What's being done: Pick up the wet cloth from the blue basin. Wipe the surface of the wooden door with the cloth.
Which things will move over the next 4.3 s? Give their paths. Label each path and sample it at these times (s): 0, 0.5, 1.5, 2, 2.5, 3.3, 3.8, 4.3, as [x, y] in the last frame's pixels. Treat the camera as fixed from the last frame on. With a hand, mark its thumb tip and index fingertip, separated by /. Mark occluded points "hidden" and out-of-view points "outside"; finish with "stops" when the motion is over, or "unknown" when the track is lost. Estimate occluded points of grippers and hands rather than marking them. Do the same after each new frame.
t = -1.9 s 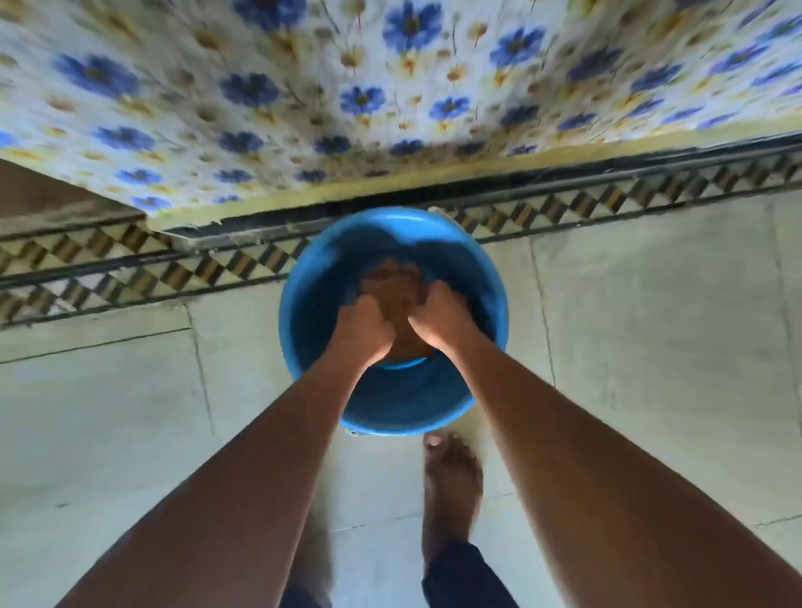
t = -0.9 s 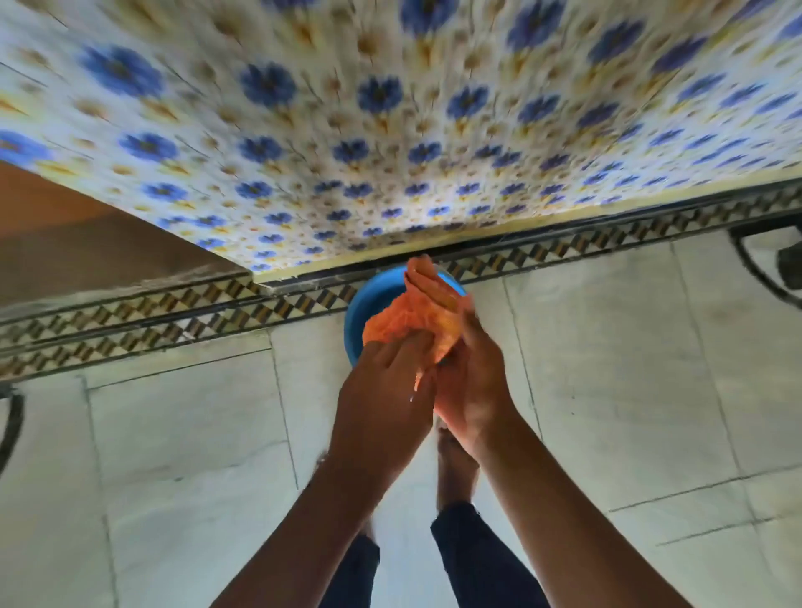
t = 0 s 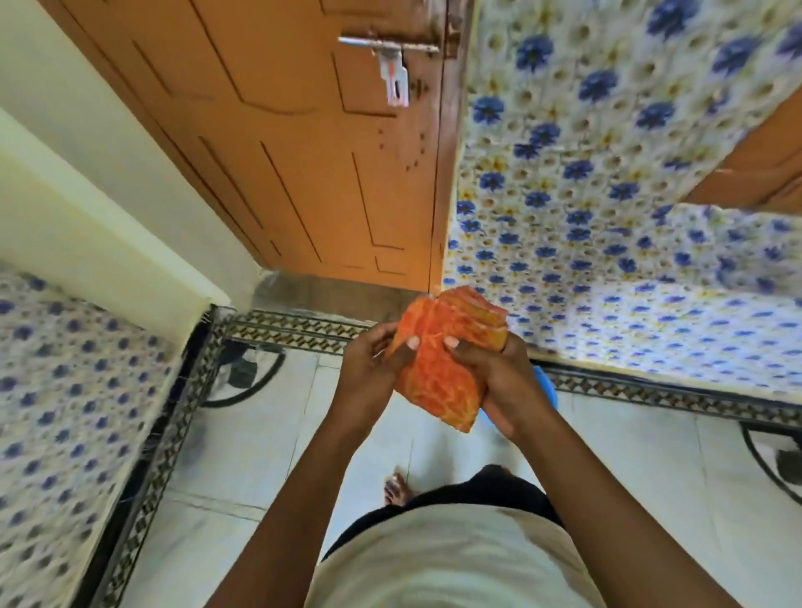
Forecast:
orange patterned cloth: [449, 352] [401, 207] outside outside outside outside outside outside
left hand: [416, 335]/[413, 325] [361, 177]/[365, 165] outside outside stops
right hand: [443, 339]/[453, 314] [401, 190]/[407, 174] outside outside outside outside outside outside

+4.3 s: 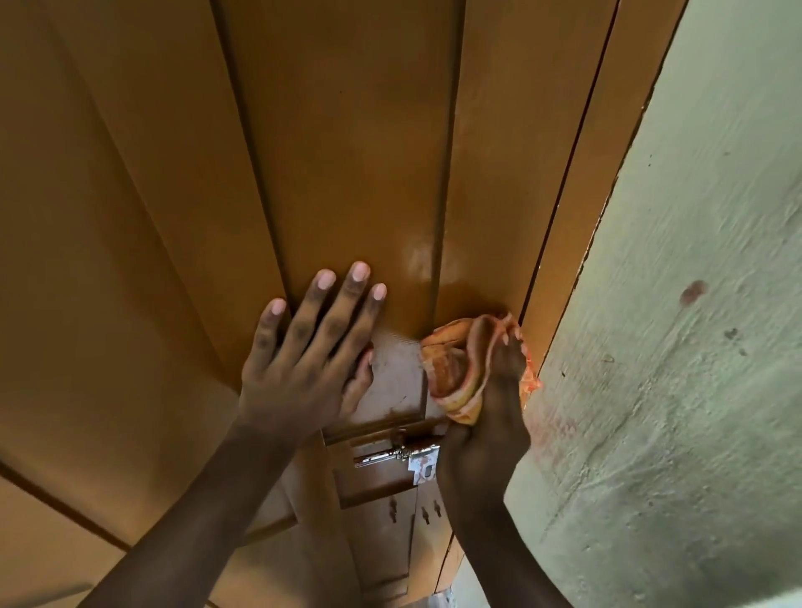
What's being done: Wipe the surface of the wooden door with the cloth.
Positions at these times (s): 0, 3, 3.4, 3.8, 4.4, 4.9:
orange patterned cloth: [474, 365] [479, 425] [490, 429] [479, 428] [499, 379] [470, 384]
right hand: [458, 380]/[504, 342] [481, 409]/[488, 402] [491, 414]/[499, 404] [476, 434]/[478, 406] [497, 398]/[502, 369] [437, 416]/[464, 364]

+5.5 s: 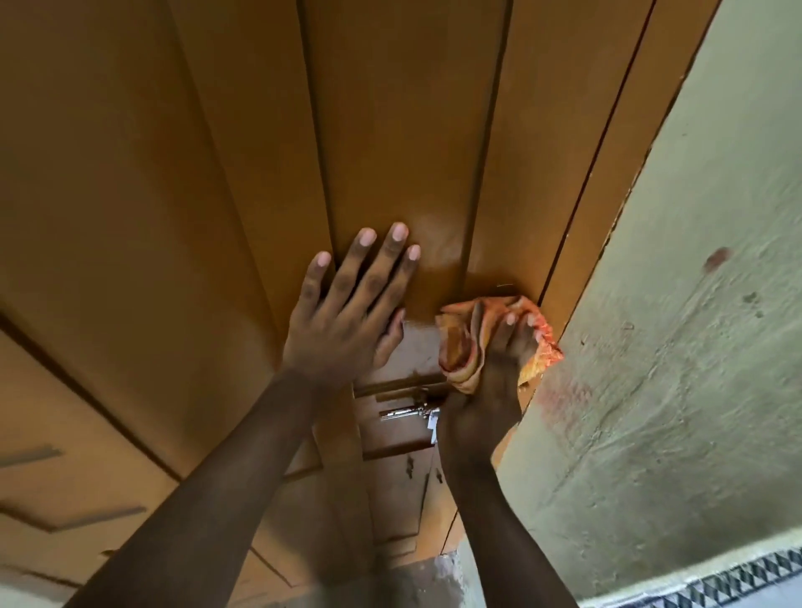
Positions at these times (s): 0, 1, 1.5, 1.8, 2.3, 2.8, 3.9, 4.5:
orange patterned cloth: [491, 338] [501, 371] [495, 383] [503, 379] [515, 373] [517, 370] [496, 338] [483, 388]
right hand: [469, 348]/[512, 324] [488, 374]/[503, 359] [492, 370]/[503, 368] unknown

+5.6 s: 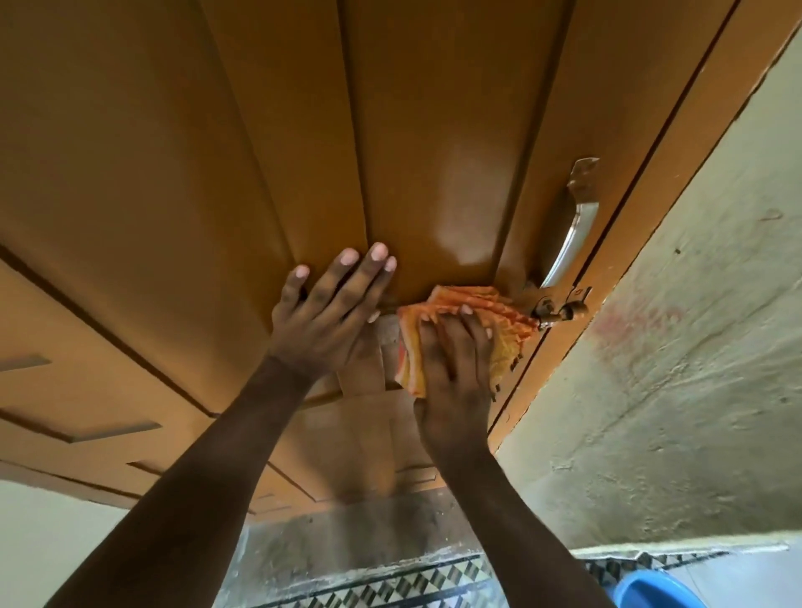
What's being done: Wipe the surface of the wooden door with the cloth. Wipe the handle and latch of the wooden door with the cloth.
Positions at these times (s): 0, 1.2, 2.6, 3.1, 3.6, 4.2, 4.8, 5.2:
orange patterned cloth: [461, 332] [428, 350] hidden hidden [432, 346] [463, 340] [442, 359] [524, 421]
left hand: [378, 306]/[387, 256] [389, 318]/[381, 257] [341, 286]/[368, 239] [341, 285]/[367, 239] [339, 282]/[364, 235] [337, 284]/[363, 237] [341, 290]/[371, 237] [415, 357]/[424, 321]
right hand: [406, 358]/[429, 313] [389, 377]/[402, 336] unknown

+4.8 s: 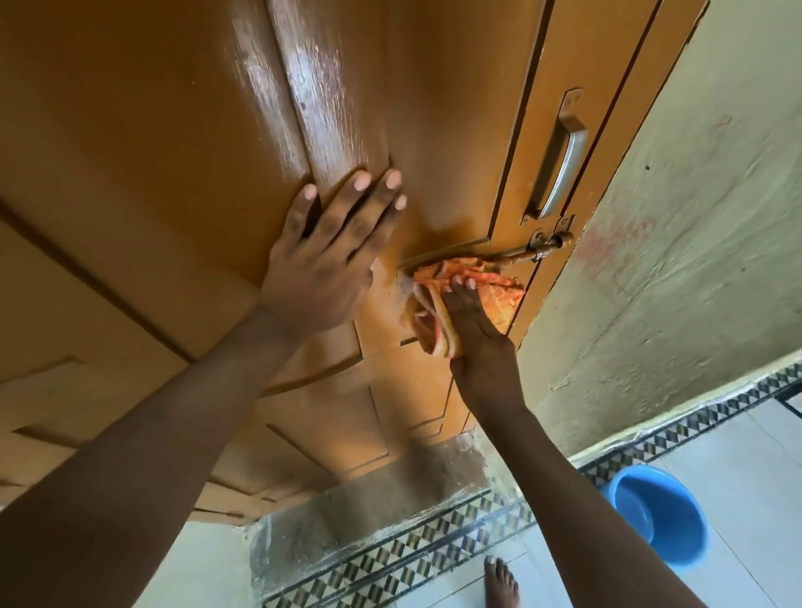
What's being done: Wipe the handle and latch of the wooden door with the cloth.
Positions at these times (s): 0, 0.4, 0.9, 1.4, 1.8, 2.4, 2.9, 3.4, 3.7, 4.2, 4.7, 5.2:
orange patterned cloth: [460, 298] [540, 336] [548, 242] [513, 263] [516, 268] [515, 267] [533, 265] [520, 265] [524, 262] [512, 268] [516, 265] [521, 260]
left hand: [364, 247]/[395, 189] [433, 303]/[436, 268] [430, 294]/[438, 280] [435, 297]/[440, 283] [430, 300]/[442, 282] [431, 301]/[444, 284] [429, 300]/[442, 286] [429, 299]/[441, 284] [429, 300]/[442, 285] [429, 294]/[442, 285] [427, 290]/[441, 276] [426, 295]/[442, 276]
right hand: [456, 335]/[452, 287] [556, 322]/[549, 304] [530, 269]/[554, 231] [492, 294]/[500, 260] [507, 308]/[507, 266] [512, 287]/[497, 262] [526, 301]/[511, 260] [527, 287]/[520, 250] [507, 289]/[498, 249] [488, 285]/[482, 260] [520, 291]/[519, 249] [527, 294]/[535, 250]

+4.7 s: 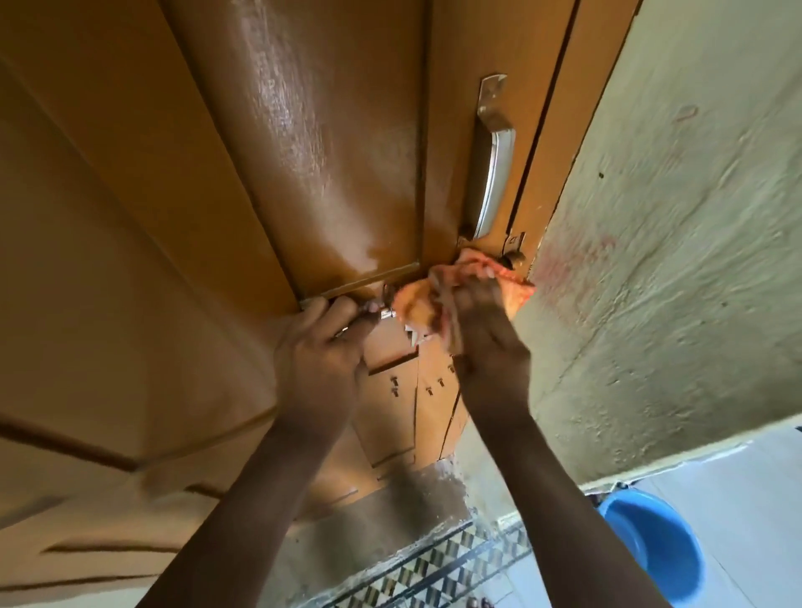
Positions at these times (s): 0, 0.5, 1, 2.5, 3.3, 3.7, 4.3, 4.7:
orange patterned cloth: [457, 295] [462, 288] [440, 310] [422, 352] [418, 382] [423, 349] [422, 342] [432, 323]
right hand: [465, 324]/[457, 276] [471, 330]/[478, 276] [444, 351]/[438, 299] [442, 351]/[430, 348] [449, 374]/[451, 379] [411, 339]/[400, 347] [398, 361]/[399, 339] [411, 340]/[409, 320]

